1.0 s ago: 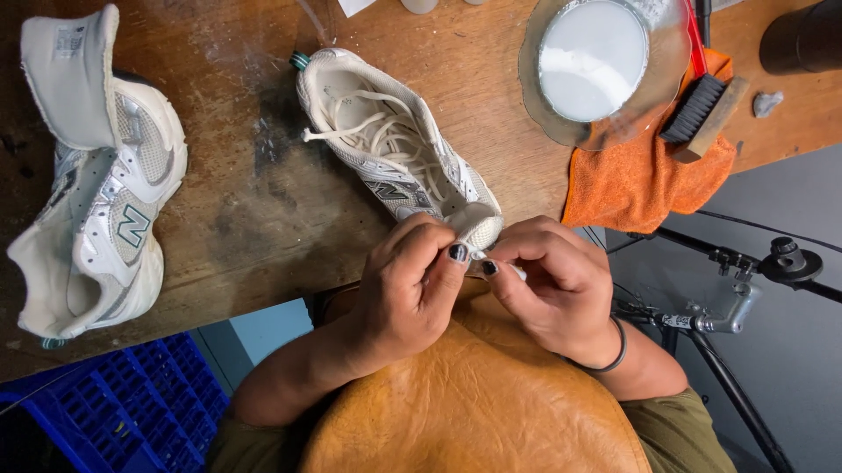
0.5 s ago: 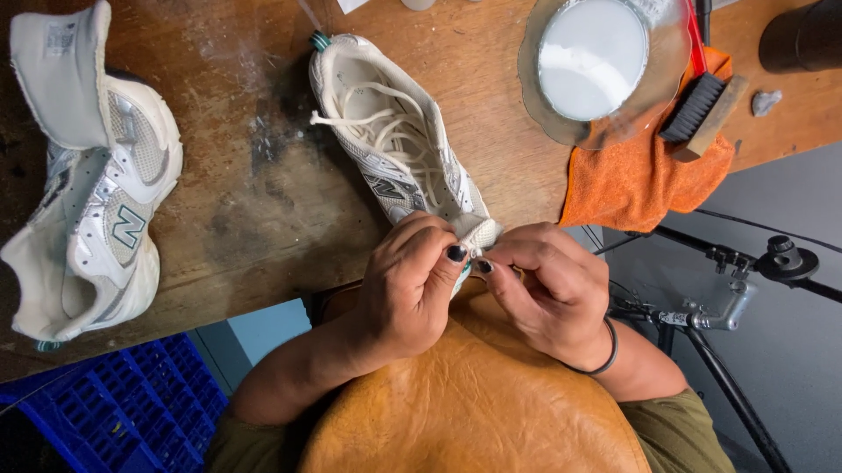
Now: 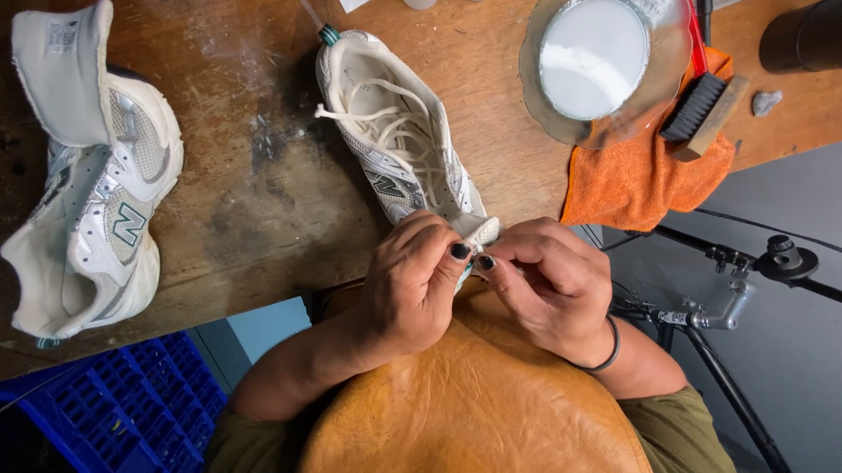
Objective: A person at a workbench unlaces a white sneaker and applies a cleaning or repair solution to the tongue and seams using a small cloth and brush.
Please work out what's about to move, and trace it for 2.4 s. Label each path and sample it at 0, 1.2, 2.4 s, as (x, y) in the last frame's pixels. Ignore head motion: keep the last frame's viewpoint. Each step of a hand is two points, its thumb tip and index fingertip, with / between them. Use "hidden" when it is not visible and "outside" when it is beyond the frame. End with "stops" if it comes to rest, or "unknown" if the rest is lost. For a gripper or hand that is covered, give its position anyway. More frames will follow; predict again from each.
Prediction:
right hand: (485, 252)/(486, 255) (492, 261)/(496, 267) (503, 272)/(510, 277)

